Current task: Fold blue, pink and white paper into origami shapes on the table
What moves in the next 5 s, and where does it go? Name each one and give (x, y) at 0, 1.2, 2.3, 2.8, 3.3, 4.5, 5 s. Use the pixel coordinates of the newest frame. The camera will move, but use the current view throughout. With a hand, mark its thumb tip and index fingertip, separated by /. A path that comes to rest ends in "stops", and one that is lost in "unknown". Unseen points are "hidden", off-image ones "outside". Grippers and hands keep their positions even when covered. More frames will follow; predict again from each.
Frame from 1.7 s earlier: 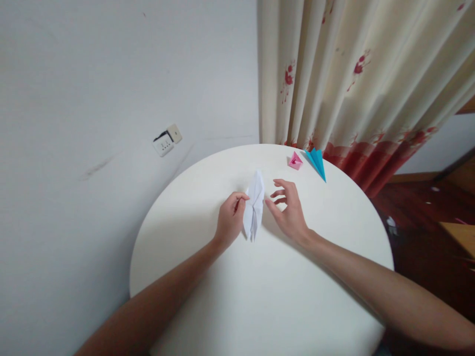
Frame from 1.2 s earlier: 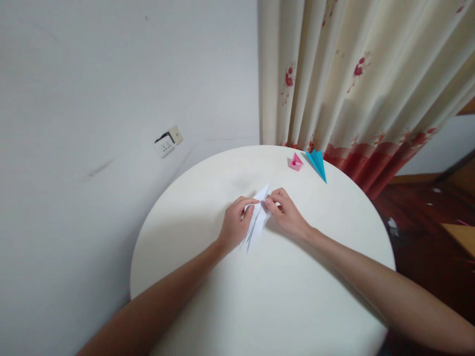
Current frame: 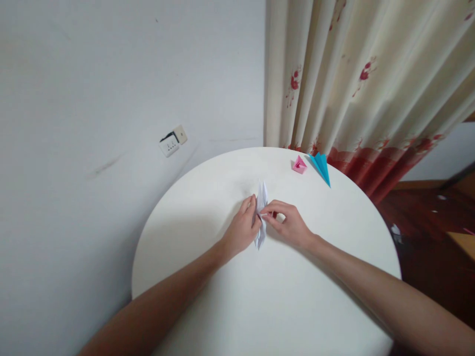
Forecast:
white origami paper: (261, 213) (268, 205) (266, 216) (269, 204) (262, 204) (259, 210) (255, 204)
left hand: (257, 215)/(260, 196) (259, 212)/(265, 201) (262, 213)/(268, 207) (258, 214)/(266, 198) (249, 203)/(251, 206) (247, 205)/(251, 195) (237, 200)/(240, 191)
right hand: (264, 215)/(259, 216) (270, 204)/(274, 207) (270, 202)/(270, 209) (273, 204)/(284, 211) (275, 207)/(271, 200) (246, 237)/(257, 223) (260, 217)/(271, 228)

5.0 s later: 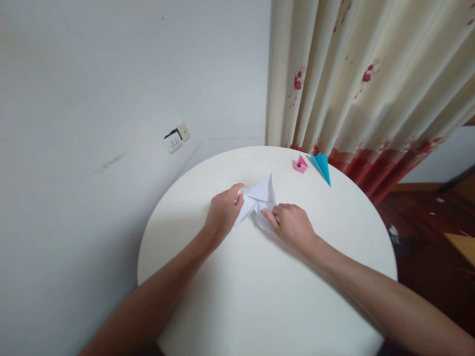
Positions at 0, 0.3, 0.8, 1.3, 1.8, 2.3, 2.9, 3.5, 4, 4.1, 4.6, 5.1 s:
white origami paper: (258, 200) (262, 201) (269, 196) (263, 198) (271, 206) (270, 205) (267, 203) (269, 201) (268, 199) (268, 199) (265, 192) (265, 188)
left hand: (240, 195)/(244, 186) (242, 193)/(243, 185) (259, 200)/(256, 182) (249, 196)/(252, 193) (261, 214)/(273, 203) (264, 213)/(273, 208) (260, 217)/(270, 195) (260, 215)/(266, 207) (255, 207)/(258, 198) (254, 208)/(257, 198) (246, 193)/(249, 193) (229, 188)/(229, 194)
right hand: (263, 212)/(273, 223) (280, 201)/(279, 208) (280, 200)/(277, 201) (274, 209)/(271, 209) (270, 217)/(276, 217) (270, 220)/(272, 215) (273, 216)/(271, 217) (273, 216)/(272, 221) (273, 215)/(273, 223) (272, 216)/(272, 223) (268, 220)/(267, 224) (292, 190)/(292, 191)

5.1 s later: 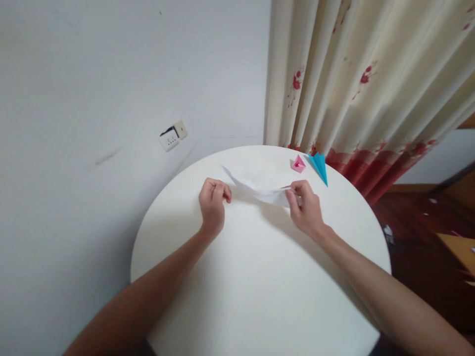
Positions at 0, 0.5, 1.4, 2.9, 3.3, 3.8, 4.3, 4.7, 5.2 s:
white origami paper: (261, 188) (267, 191) (235, 204) (197, 182) stops
pink origami paper: (298, 164) (298, 164) (298, 164) hidden (256, 194) (253, 201) (255, 211) (251, 199) (247, 198)
left hand: (225, 187)/(225, 194) (270, 232)/(287, 228) (247, 205)/(243, 190) (233, 190)/(228, 178) (230, 189)/(229, 181) (248, 203)/(249, 204) (252, 204)/(254, 207) (246, 194)/(245, 197) (238, 191)/(235, 193)
right hand: (289, 190)/(289, 191) (293, 190)/(294, 189) (270, 215)/(270, 216) unknown

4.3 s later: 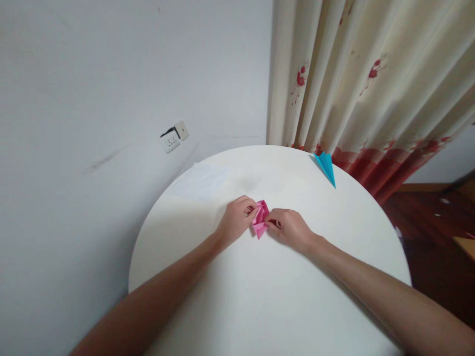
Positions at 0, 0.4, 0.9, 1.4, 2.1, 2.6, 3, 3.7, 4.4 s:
pink origami paper: (260, 218) (257, 205) (252, 204) (262, 218) (258, 213) (267, 218) (268, 218) (264, 188) (258, 211)
left hand: (256, 209)/(258, 212) (250, 198)/(248, 201) (241, 195)/(238, 197) (250, 207)/(252, 207) (248, 203)/(243, 208) (269, 226)/(265, 214) (265, 218)/(266, 222) (233, 189)/(232, 194) (244, 198)/(247, 189)
right hand: (269, 222)/(266, 226) (276, 212)/(268, 212) (275, 207)/(269, 204) (266, 213)/(267, 229) (264, 216)/(258, 226) unknown

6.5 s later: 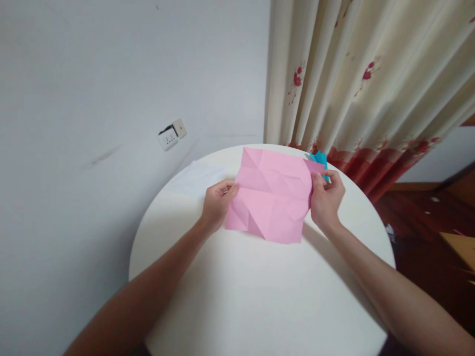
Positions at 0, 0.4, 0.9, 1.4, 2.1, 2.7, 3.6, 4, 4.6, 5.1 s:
pink origami paper: (271, 194) (261, 205) (251, 204) (197, 173) (197, 179) stops
blue origami paper: (321, 160) (321, 160) (321, 160) (321, 160) (321, 160) (325, 162) (260, 209) (263, 221) stops
left hand: (239, 186)/(241, 189) (237, 196)/(232, 183) (229, 184)/(228, 190) (184, 159)/(178, 155) (211, 177)/(208, 170) (222, 179)/(222, 171) (260, 213)/(262, 212) (261, 204)/(255, 210) (258, 205)/(257, 195) (254, 204)/(259, 192)
right hand: (313, 173)/(316, 177) (286, 190)/(283, 189) (280, 190)/(282, 195) (275, 192)/(276, 196) (282, 190)/(278, 193) (328, 177)/(326, 176) (270, 214)/(273, 218) (264, 209)/(265, 211) (268, 205)/(272, 197) (271, 205)/(267, 200)

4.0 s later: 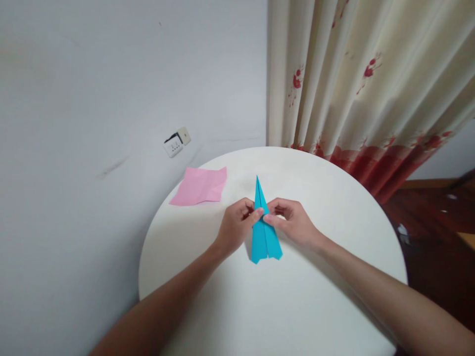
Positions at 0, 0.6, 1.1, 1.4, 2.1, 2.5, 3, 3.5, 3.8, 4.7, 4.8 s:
blue origami paper: (263, 227) (265, 229) (266, 230) (266, 232) (261, 231) (260, 232) (265, 237) (272, 239) (272, 232) stops
left hand: (262, 209)/(257, 215) (261, 209)/(259, 200) (256, 209)/(261, 196) (258, 210)/(257, 195) (258, 210)/(254, 208) (254, 211)/(254, 213) (259, 217)/(259, 216) (262, 219)/(262, 219) (257, 211)/(255, 214) (249, 206)/(247, 211) (244, 203)/(243, 208)
right hand: (265, 215)/(266, 216) (270, 210)/(274, 201) (273, 210)/(270, 204) (265, 221)/(270, 202) (276, 228)/(268, 213) (273, 231)/(268, 217) (284, 228)/(269, 210) (282, 221)/(274, 201) (281, 211)/(274, 197) (282, 203)/(281, 207) (283, 203)/(282, 207)

